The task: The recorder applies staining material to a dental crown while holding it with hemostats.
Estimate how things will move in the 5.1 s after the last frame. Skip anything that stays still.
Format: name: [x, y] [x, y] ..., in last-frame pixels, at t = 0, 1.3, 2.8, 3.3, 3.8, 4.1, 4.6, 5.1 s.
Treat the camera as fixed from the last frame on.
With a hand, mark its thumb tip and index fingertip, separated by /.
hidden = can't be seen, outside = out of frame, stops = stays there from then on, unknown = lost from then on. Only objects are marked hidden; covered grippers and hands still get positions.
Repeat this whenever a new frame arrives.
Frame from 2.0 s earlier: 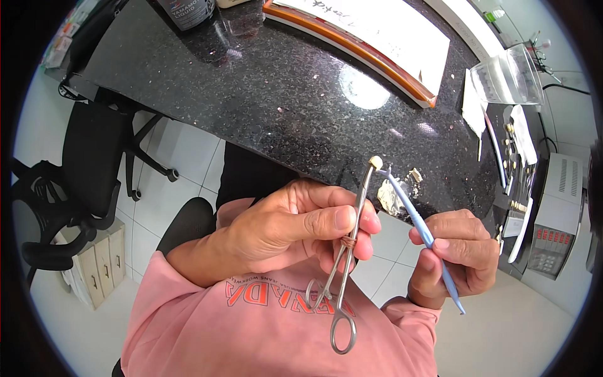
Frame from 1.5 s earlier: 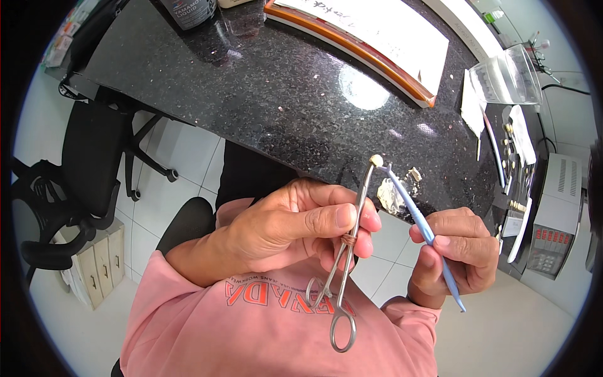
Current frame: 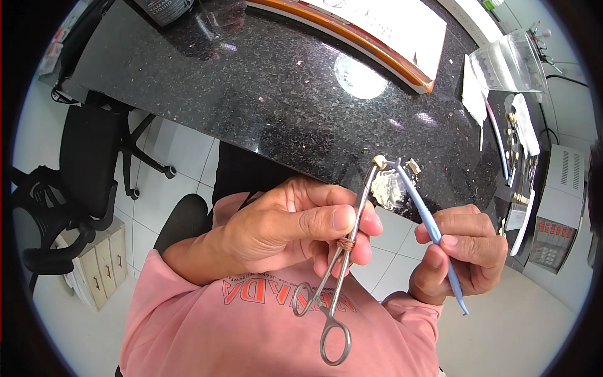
steel hemostat with red rubber band: [346, 244] hidden [340, 240] [341, 238] [334, 253] [344, 252] [345, 248] [313, 277]
blue double-ended dental applicator: [433, 231] [431, 231] [427, 236] [424, 236] [539, 233] [476, 159] [450, 149] [450, 149]
small dental crown: [380, 161] hidden [373, 158] [374, 156] [321, 189] [347, 178] [338, 181] [321, 226]
right hand: [422, 239]/[447, 238] [420, 235]/[445, 234] [411, 243]/[437, 240] [415, 239]/[440, 237] [543, 240]/[535, 207] [466, 184]/[486, 143] [474, 222]/[483, 219] [544, 215]/[540, 212]

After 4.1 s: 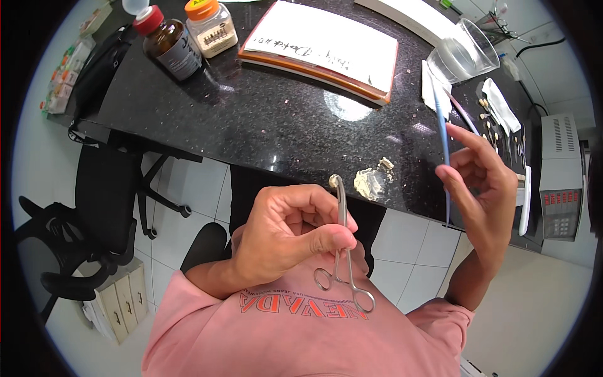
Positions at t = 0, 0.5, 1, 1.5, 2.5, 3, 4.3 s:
steel hemostat with red rubber band: [342, 240] [343, 239] [324, 274] [320, 280] [306, 78] [330, 94] [336, 107]
blue double-ended dental applicator: [445, 146] [419, 146] stops
small dental crown: [334, 181] [329, 185] [324, 229] [309, 245] [323, 35] [394, 117] [398, 133]
small white peg: [449, 128] [449, 128] [449, 128] [449, 128] [449, 128] [455, 127] [417, 144]
left hand: [350, 236]/[343, 227] [346, 227]/[341, 218] [329, 258]/[322, 251] [326, 293]/[340, 269] [308, 98]/[300, 84] [313, 90]/[323, 85] [315, 98]/[327, 96]
right hand: [442, 170]/[452, 130] [456, 200]/[462, 195] [541, 184]/[537, 183] [522, 143]/[524, 143] [519, 138]/[514, 137] [461, 137]/[466, 135] [419, 156]/[441, 144]

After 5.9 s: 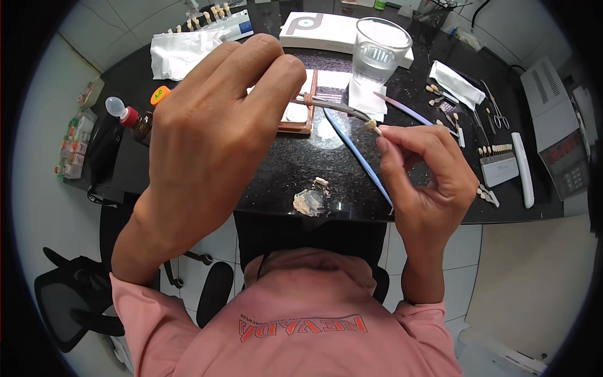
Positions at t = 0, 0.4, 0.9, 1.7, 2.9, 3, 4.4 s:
steel hemostat with red rubber band: [307, 100] [354, 94] [386, 92] [402, 95] [345, 85] [320, 94] [320, 116]
small dental crown: [371, 123] [407, 121] [418, 116] [426, 117] [400, 99] [376, 90] [352, 58]
small white peg: [379, 132] [404, 128] [413, 124] [422, 125] [407, 148] [405, 119] [405, 119]
left hand: [275, 86]/[280, 88] [319, 73]/[329, 73] [334, 76]/[360, 59] [338, 68]/[368, 47] [315, 77]/[326, 64] [299, 102]/[297, 88] [323, 151]/[297, 133]
right hand: [389, 145]/[390, 131] [411, 140]/[416, 131] [419, 136]/[424, 126] [424, 135]/[429, 126] [411, 154]/[416, 146] [485, 127]/[488, 124] [480, 148]/[495, 107]

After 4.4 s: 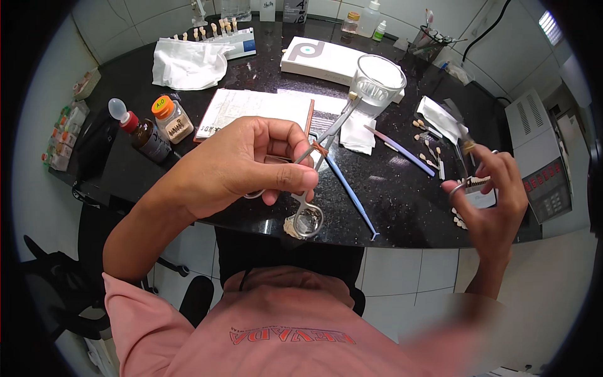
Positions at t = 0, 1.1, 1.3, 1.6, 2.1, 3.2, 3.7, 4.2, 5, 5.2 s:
steel hemostat with red rubber band: [319, 149] [328, 173] [328, 174] [329, 176] [327, 177] [262, 116] stops
small dental crown: [354, 97] [367, 119] [364, 121] [364, 124] [358, 127] [429, 123] [427, 121] [369, 134] [445, 140] [472, 148]
steel hemostat with yellow rubber band: [467, 144] [419, 148] [418, 149] [419, 149] [413, 153] [447, 169] [442, 179] [389, 204] [444, 205] [466, 206]
left hand: [319, 181]/[296, 162] [331, 214]/[305, 191] [331, 214]/[305, 192] [330, 215]/[305, 192] [331, 213]/[305, 194] [251, 113]/[246, 112] [313, 145]/[312, 140] [375, 198]/[381, 191] [353, 160]/[354, 155] [384, 147]/[383, 142]
right hand: [459, 181]/[477, 145] [439, 191]/[449, 140] [440, 191]/[448, 139] [442, 190]/[447, 138] [440, 193]/[442, 144] [468, 209]/[430, 195] [482, 225]/[411, 216] [419, 276]/[354, 245] [471, 269]/[403, 239] [492, 264]/[425, 238]

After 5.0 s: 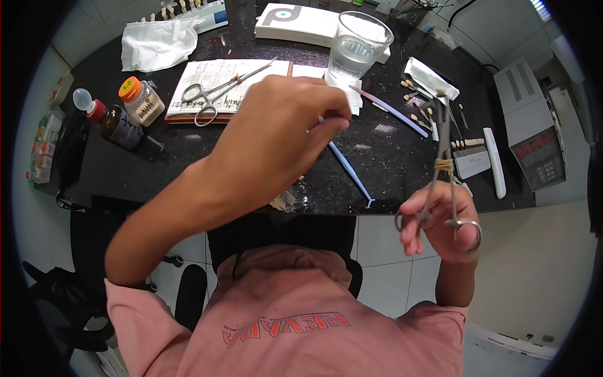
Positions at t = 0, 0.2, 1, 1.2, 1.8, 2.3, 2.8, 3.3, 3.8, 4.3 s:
small dental crown: [441, 93] [470, 104] [455, 116] [453, 119] [401, 116] [383, 117] [372, 118] [330, 119] [303, 117] [246, 131]
small white peg: [380, 107] hidden hidden hidden [369, 122] [356, 124] [346, 125] [317, 125] [293, 123] [236, 139]
steel hemostat with yellow rubber band: [444, 165] [468, 167] [458, 175] [459, 176] [422, 189] [404, 187] [394, 190] [363, 189] [346, 180] [405, 132]
left hand: [339, 120]/[340, 115] [372, 106]/[370, 101] [372, 100]/[381, 91] [384, 107]/[390, 97] [354, 129]/[345, 122] [349, 136]/[339, 128] [342, 136]/[330, 129] [315, 139]/[306, 123] [293, 137]/[284, 125] [237, 147]/[233, 135]
right hand: [481, 235]/[401, 204] [501, 229]/[424, 203] [495, 226]/[418, 210] [493, 227]/[417, 213] [481, 225]/[399, 249] [476, 212]/[395, 251] [469, 222]/[381, 247] [417, 254]/[357, 245] [413, 243]/[355, 241] [412, 172]/[436, 157]

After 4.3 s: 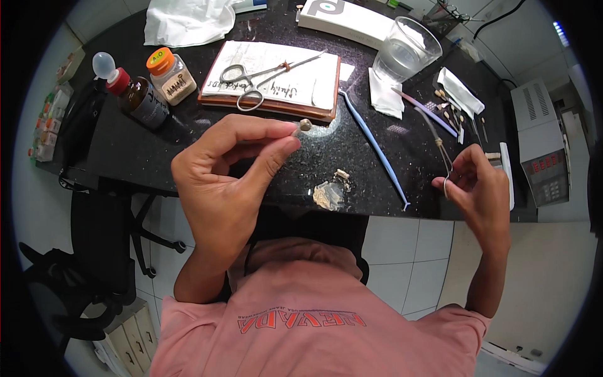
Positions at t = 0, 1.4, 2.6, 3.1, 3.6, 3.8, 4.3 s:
blue double-ended dental applicator: [376, 149] [374, 218] [361, 200] [369, 201] [346, 205] [370, 205] [373, 221]
small dental crown: [305, 124] [324, 166] [324, 167] [322, 166] [311, 135] [292, 171] [291, 230]
small white peg: [296, 131] [317, 165] [318, 168] [315, 167] [303, 137] [283, 174] [288, 226]
left hand: [293, 140]/[291, 127] [291, 165]/[299, 158] [290, 172]/[299, 162] [289, 172]/[297, 163] [289, 143]/[293, 133] [269, 177]/[262, 170] [286, 233]/[282, 227]
right hand: [441, 181]/[463, 170] [384, 224]/[392, 215] [369, 217]/[389, 207] [383, 219]/[397, 207] [356, 221]/[372, 206] [383, 223]/[394, 210] [384, 229]/[393, 222]

